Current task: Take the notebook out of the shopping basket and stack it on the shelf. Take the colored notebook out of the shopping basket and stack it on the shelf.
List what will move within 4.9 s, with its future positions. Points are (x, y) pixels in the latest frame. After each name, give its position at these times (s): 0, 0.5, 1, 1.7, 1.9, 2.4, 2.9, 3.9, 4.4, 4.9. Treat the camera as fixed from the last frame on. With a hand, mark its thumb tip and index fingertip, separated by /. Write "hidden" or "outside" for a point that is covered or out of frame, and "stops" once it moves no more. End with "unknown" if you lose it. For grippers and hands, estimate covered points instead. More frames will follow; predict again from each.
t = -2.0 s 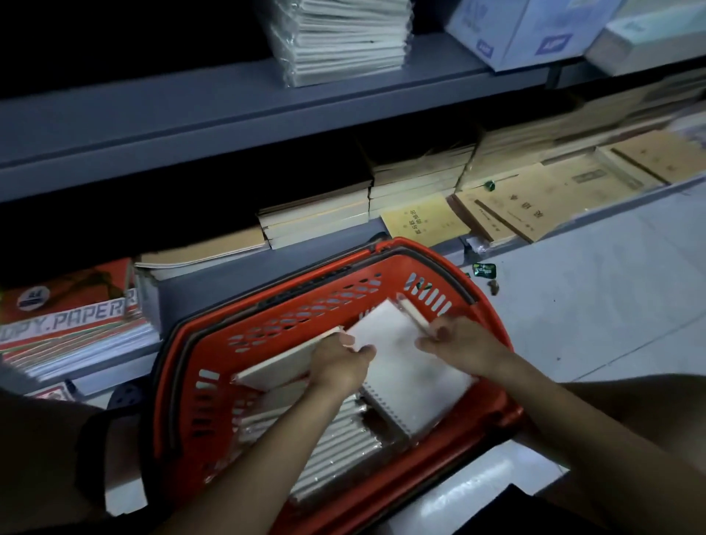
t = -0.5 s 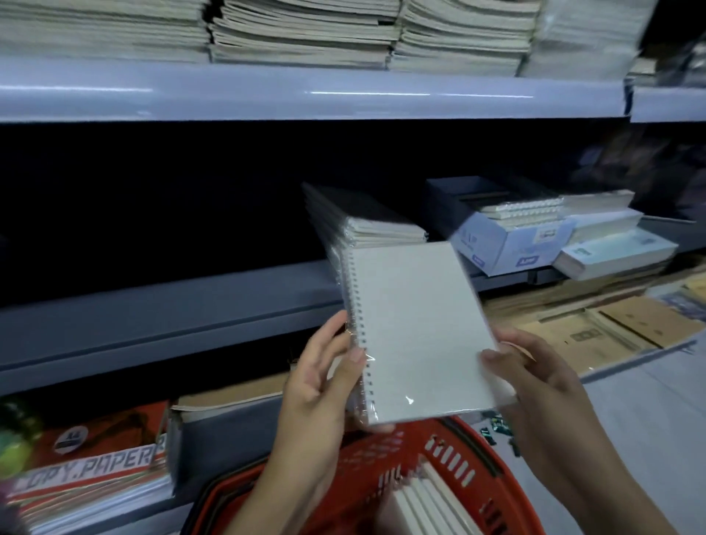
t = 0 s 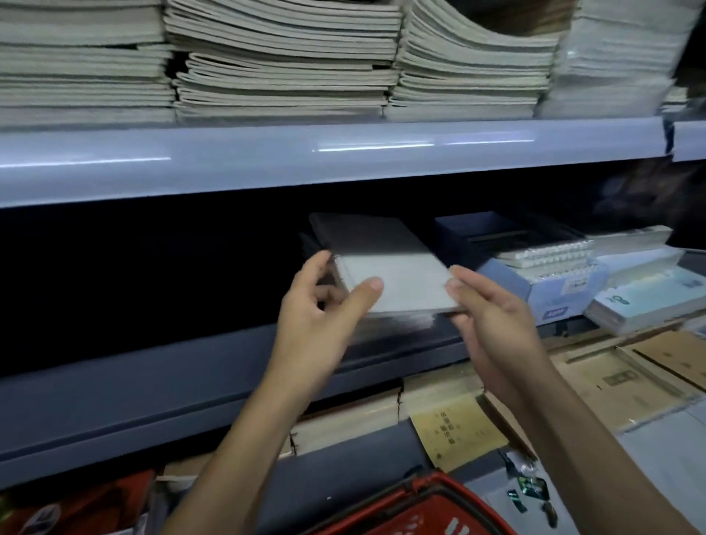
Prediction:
white spiral notebook in plastic wrap: (386, 268) (374, 265) (369, 257) (396, 256) (411, 252) (419, 251) stops
stack of wrapped white spiral notebooks: (388, 324) (388, 324) (388, 324) (404, 303) (421, 299) (429, 298) stops
left hand: (374, 279)/(341, 246) (368, 281)/(346, 263) (366, 300)/(329, 275) (393, 329)/(366, 298) (413, 326)/(378, 294) (419, 327)/(387, 292) (367, 469)/(337, 425) outside outside outside
right hand: (449, 285)/(446, 273) (420, 288)/(424, 271) (423, 289)/(433, 282) (433, 317)/(456, 289) (450, 315)/(474, 290) (469, 309)/(492, 295) (416, 482)/(429, 446) outside outside outside

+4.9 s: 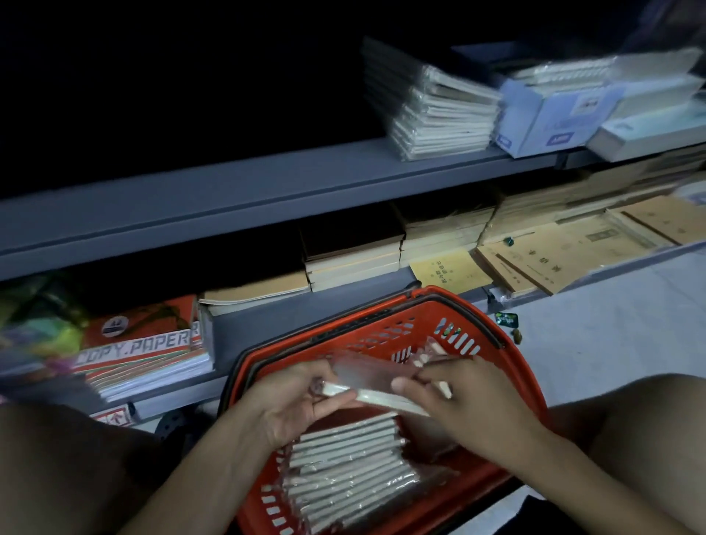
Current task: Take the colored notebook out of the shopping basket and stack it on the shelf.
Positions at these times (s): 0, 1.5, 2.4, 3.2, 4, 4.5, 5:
wrapped spiral notebook with colored tabs: (373, 386) (333, 198) (302, 153) (284, 151) stops
wrapped spiral notebook with colored tabs: hidden hidden hidden hidden (420, 386) (409, 396) (393, 366)
left hand: (345, 388)/(354, 376) (252, 232)/(268, 218) (245, 166)/(236, 137) (258, 178)/(237, 151) (403, 386)/(397, 363) (379, 377)/(375, 372) (361, 377)/(377, 371)
right hand: (400, 381)/(419, 390) (428, 111)/(378, 140) (344, 137)/(339, 143) (320, 169)/(336, 137) (418, 406)/(431, 386) (415, 404)/(428, 404) (401, 398)/(398, 383)

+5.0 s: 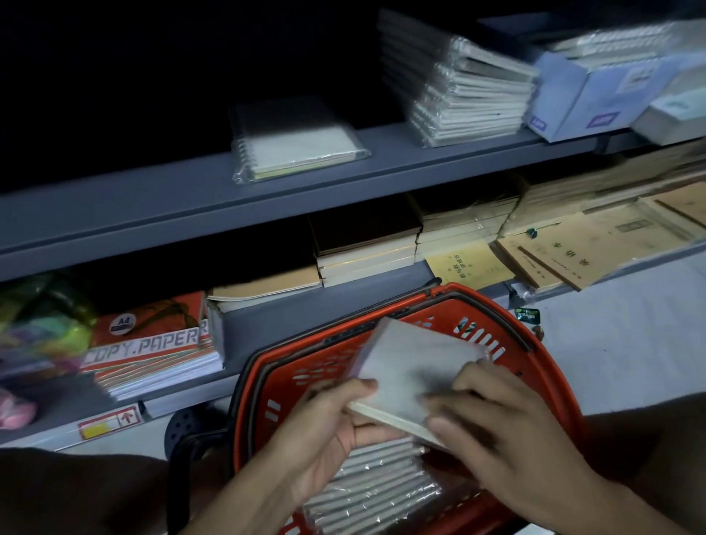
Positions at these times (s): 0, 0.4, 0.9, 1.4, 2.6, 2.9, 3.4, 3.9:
wrapped spiral notebook with colored tabs: (417, 377) (405, 314) (378, 269) (355, 212) (341, 251) (343, 263) (383, 195) (342, 165)
left hand: (381, 389)/(397, 381) (364, 375)/(377, 333) (341, 342)/(341, 300) (317, 281)/(292, 238) (248, 227)/(262, 212) (253, 246)/(256, 229) (245, 228)/(309, 275) (296, 188)/(262, 135)
right hand: (429, 417)/(423, 397) (470, 335)/(472, 305) (437, 278)/(436, 235) (409, 234)/(414, 208) (458, 209)/(408, 223) (429, 219)/(404, 177) (441, 114)/(421, 139) (381, 151)/(364, 153)

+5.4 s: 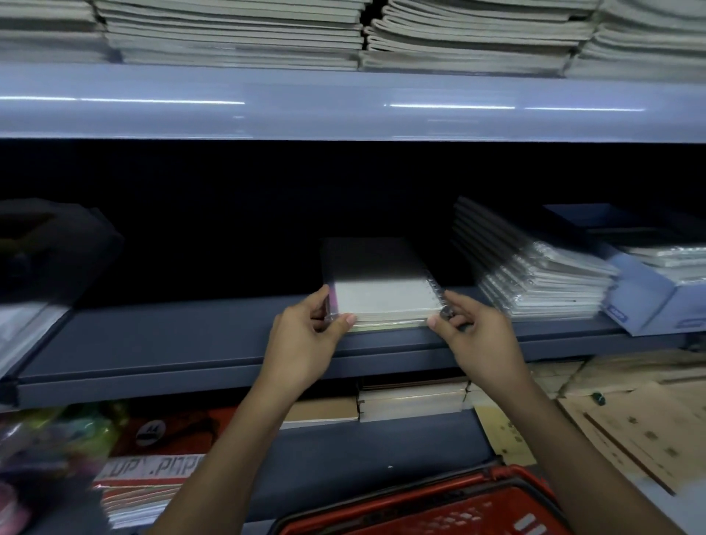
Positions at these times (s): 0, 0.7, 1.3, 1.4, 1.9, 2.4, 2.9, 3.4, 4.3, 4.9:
wrapped spiral notebook with colored tabs: (378, 280) (391, 315) stops
wrapped spiral notebook with colored tabs: hidden outside outside outside (529, 527) (461, 492) (472, 392) (405, 310) (380, 269) (376, 274)
left hand: (355, 315)/(327, 281) outside/(428, 522) outside outside (414, 515)/(423, 480) (347, 404)/(362, 396) (476, 500)/(444, 417) (372, 326)/(358, 296) (366, 309)/(333, 270) (374, 380)/(324, 323)
right hand: (429, 314)/(446, 286) outside outside outside (666, 449)/(615, 468) (545, 471)/(510, 471) (479, 473)/(466, 418) (482, 330)/(473, 308) (430, 304)/(437, 281) (499, 381)/(499, 345)

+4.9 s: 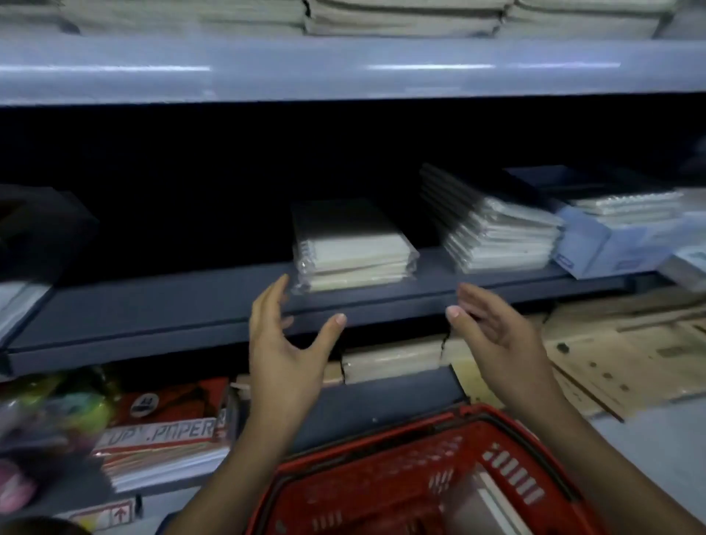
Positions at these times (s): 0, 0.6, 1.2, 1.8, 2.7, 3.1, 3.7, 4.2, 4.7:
wrapped spiral notebook with colored tabs: hidden outside (467, 526) (473, 407) (447, 310) (399, 298) (388, 288) (362, 227) (351, 230)
left hand: (339, 319)/(292, 274) (425, 493)/(406, 448) (411, 478)/(403, 461) (418, 420)/(409, 363) (360, 371)/(356, 339) (379, 343)/(375, 309) (322, 317)/(315, 277) (315, 212)/(319, 226) (328, 251)/(308, 224)
right hand: (450, 313)/(452, 284) (494, 517)/(497, 505) (471, 522)/(472, 496) (485, 524)/(491, 472) (553, 306)/(521, 309) (445, 358)/(444, 337) (464, 323)/(463, 296) (417, 208)/(403, 221) (382, 249)/(402, 225)

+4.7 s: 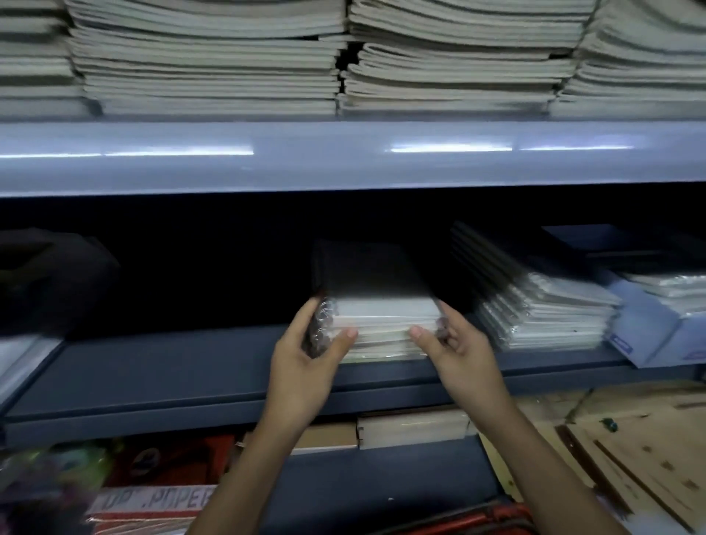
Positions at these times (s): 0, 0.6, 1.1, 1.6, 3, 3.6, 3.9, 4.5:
wrapped spiral notebook with colored tabs: (376, 288) (385, 292) (377, 268) stops
wrapped spiral notebook with colored tabs: outside outside outside outside outside outside (397, 368) (391, 285)
left hand: (352, 332)/(332, 301) (373, 344)/(330, 297) outside/(445, 511) outside (397, 505)/(417, 472) (355, 456)/(344, 393) (350, 344)/(339, 304) (355, 292)/(338, 272)
right hand: (411, 330)/(434, 299) (433, 335)/(455, 301) outside outside outside outside/(524, 447) (465, 399)/(495, 325) (435, 322)/(450, 294)

